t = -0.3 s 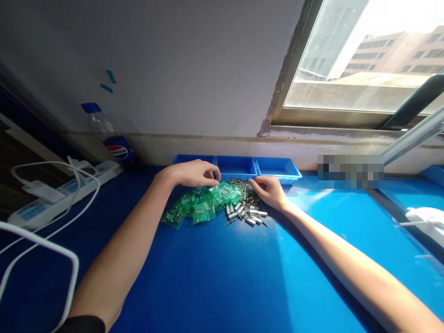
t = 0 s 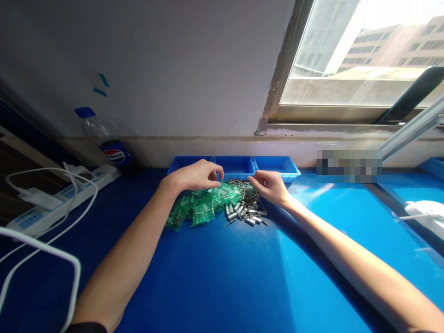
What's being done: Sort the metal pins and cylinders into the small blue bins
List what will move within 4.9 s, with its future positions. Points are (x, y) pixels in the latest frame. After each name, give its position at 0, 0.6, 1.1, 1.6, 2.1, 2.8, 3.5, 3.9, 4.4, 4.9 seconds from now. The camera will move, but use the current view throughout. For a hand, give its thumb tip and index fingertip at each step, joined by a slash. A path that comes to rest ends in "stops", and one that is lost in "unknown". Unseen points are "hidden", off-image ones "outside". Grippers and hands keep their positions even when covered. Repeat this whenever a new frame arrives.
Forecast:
thin metal pin: hidden (251, 187) (251, 179) (246, 179) (268, 164) hidden hidden hidden hidden hidden
green bag of metal parts: hidden hidden hidden hidden hidden (233, 183) (240, 182) (227, 172) (208, 171) (193, 171)
left hand: (222, 186)/(222, 183) (231, 190)/(231, 187) (236, 184)/(235, 184) (240, 183)/(239, 187) (229, 197)/(223, 186) (231, 182)/(235, 173) (236, 190)/(229, 192) (226, 166)/(224, 166) (219, 177)/(214, 177) (222, 206)/(220, 192)
right hand: (249, 178)/(259, 187) (257, 191)/(253, 190) (253, 182)/(253, 182) (251, 181)/(251, 181) (265, 166)/(265, 162) (246, 187)/(244, 188) (247, 183)/(250, 187) (245, 186)/(248, 192) stops

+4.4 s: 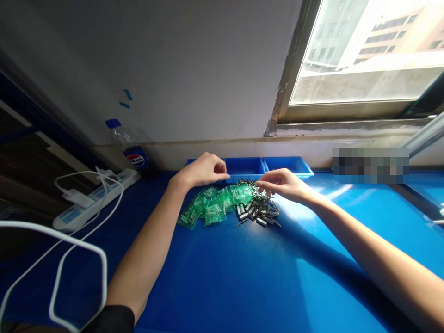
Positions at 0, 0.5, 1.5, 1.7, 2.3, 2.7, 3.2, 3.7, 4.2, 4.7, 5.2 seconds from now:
green bag of metal parts: (220, 172) (205, 172) (205, 172) (205, 172) hidden hidden hidden hidden hidden hidden hidden
green bag of metal parts: hidden hidden hidden (230, 194) (237, 184) (250, 183) (228, 168) hidden hidden hidden hidden
green bag of metal parts: hidden hidden hidden hidden hidden hidden hidden hidden (218, 184) (248, 182) (252, 180)
left hand: (230, 178)/(225, 178) (234, 206)/(231, 192) (235, 216)/(236, 191) (230, 216)/(235, 190) (237, 186)/(239, 177) (250, 184)/(248, 175) (230, 166)/(227, 165) (211, 196)/(220, 185) (212, 186)/(222, 183) (250, 188)/(250, 180) (249, 187)/(244, 182)

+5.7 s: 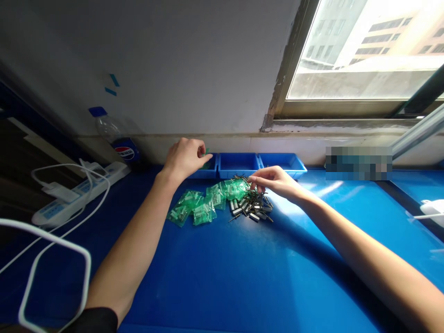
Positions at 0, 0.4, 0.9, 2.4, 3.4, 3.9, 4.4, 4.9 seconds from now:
green bag of metal parts: hidden (218, 194) (229, 179) hidden hidden hidden hidden hidden
left hand: (212, 158)/(206, 158) (217, 200)/(219, 189) (227, 176)/(227, 175) unknown
right hand: (249, 179)/(250, 188) (248, 180)/(249, 188) (247, 186)/(246, 186) (248, 182)/(249, 190) (246, 185)/(247, 192) stops

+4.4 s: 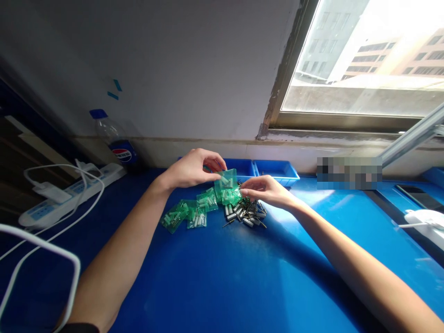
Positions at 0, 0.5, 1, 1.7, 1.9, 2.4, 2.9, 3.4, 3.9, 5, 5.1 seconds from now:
green bag of metal parts: (228, 179) (234, 181) (206, 159) hidden hidden hidden hidden hidden hidden hidden hidden
green bag of metal parts: (172, 220) (172, 220) (172, 220) (182, 211) (194, 200) (220, 182) (231, 183) (201, 165) hidden hidden hidden
green bag of metal parts: hidden hidden hidden hidden hidden hidden hidden (208, 195) (208, 196) (220, 173) (207, 163)
left hand: (223, 178)/(226, 171) (235, 188)/(235, 183) (208, 162)/(206, 160) (183, 232)/(191, 205) (195, 216)/(192, 199) (224, 195)/(228, 172) (227, 186)/(228, 179) (208, 169)/(205, 162) (205, 204)/(207, 194) (219, 172)/(218, 171) (209, 164)/(207, 162)
right hand: (240, 193)/(241, 194) (240, 192)/(245, 199) (244, 181)/(245, 193) (246, 177)/(245, 190) (243, 174)/(243, 187) (228, 178)/(231, 186) (234, 191)/(239, 194) (240, 180)/(241, 187) (239, 182)/(240, 188) (234, 189)/(236, 194) (235, 187)/(236, 192)

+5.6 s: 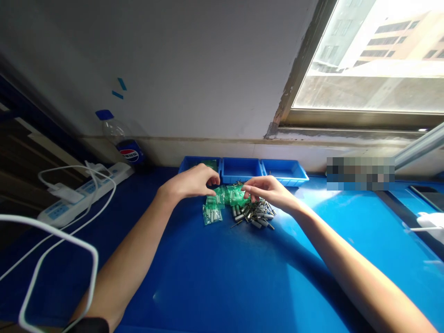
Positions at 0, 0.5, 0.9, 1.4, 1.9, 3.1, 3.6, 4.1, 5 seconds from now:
green bag of metal parts: (219, 195) (220, 194) (236, 184) (237, 178) hidden hidden hidden hidden hidden
green bag of metal parts: (212, 215) (212, 215) (212, 215) (212, 215) (212, 215) (235, 188) (199, 164) (195, 166) hidden
green bag of metal parts: hidden hidden hidden hidden hidden (216, 197) (216, 197) (219, 196) (235, 183)
left hand: (217, 194)/(219, 187) (215, 201)/(220, 191) (237, 190)/(240, 176) (235, 178)/(230, 177) (220, 189)/(217, 183) (234, 194)/(233, 186) (209, 162)/(201, 164) (221, 204)/(218, 193) (236, 187)/(235, 180)

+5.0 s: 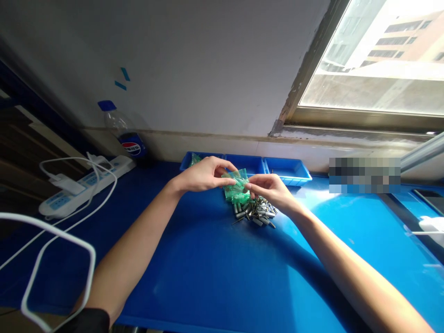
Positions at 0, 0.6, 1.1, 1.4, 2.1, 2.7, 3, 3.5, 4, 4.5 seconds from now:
green bag of metal parts: (238, 179) (211, 165) (212, 163) (211, 163) hidden hidden hidden hidden hidden hidden
green bag of metal parts: hidden hidden (235, 192) (236, 192) (237, 187) (245, 180) (211, 153) hidden hidden hidden
green bag of metal parts: hidden hidden hidden hidden hidden (237, 195) (237, 195) (240, 197) (240, 194) (229, 201)
left hand: (239, 184)/(238, 176) (218, 179)/(215, 169) (221, 165)/(220, 166) (242, 203)/(241, 189) (232, 182)/(240, 181) (242, 180)/(244, 173) (211, 155)/(215, 151) (237, 190)/(236, 187) (229, 198)/(237, 190) (227, 180)/(233, 180)
right hand: (245, 187)/(242, 188) (256, 173)/(250, 175) (259, 172)/(258, 176) (262, 185)/(260, 184) (255, 189)/(252, 187) (253, 187)/(253, 193) (252, 185)/(249, 186) (255, 190)/(252, 189) stops

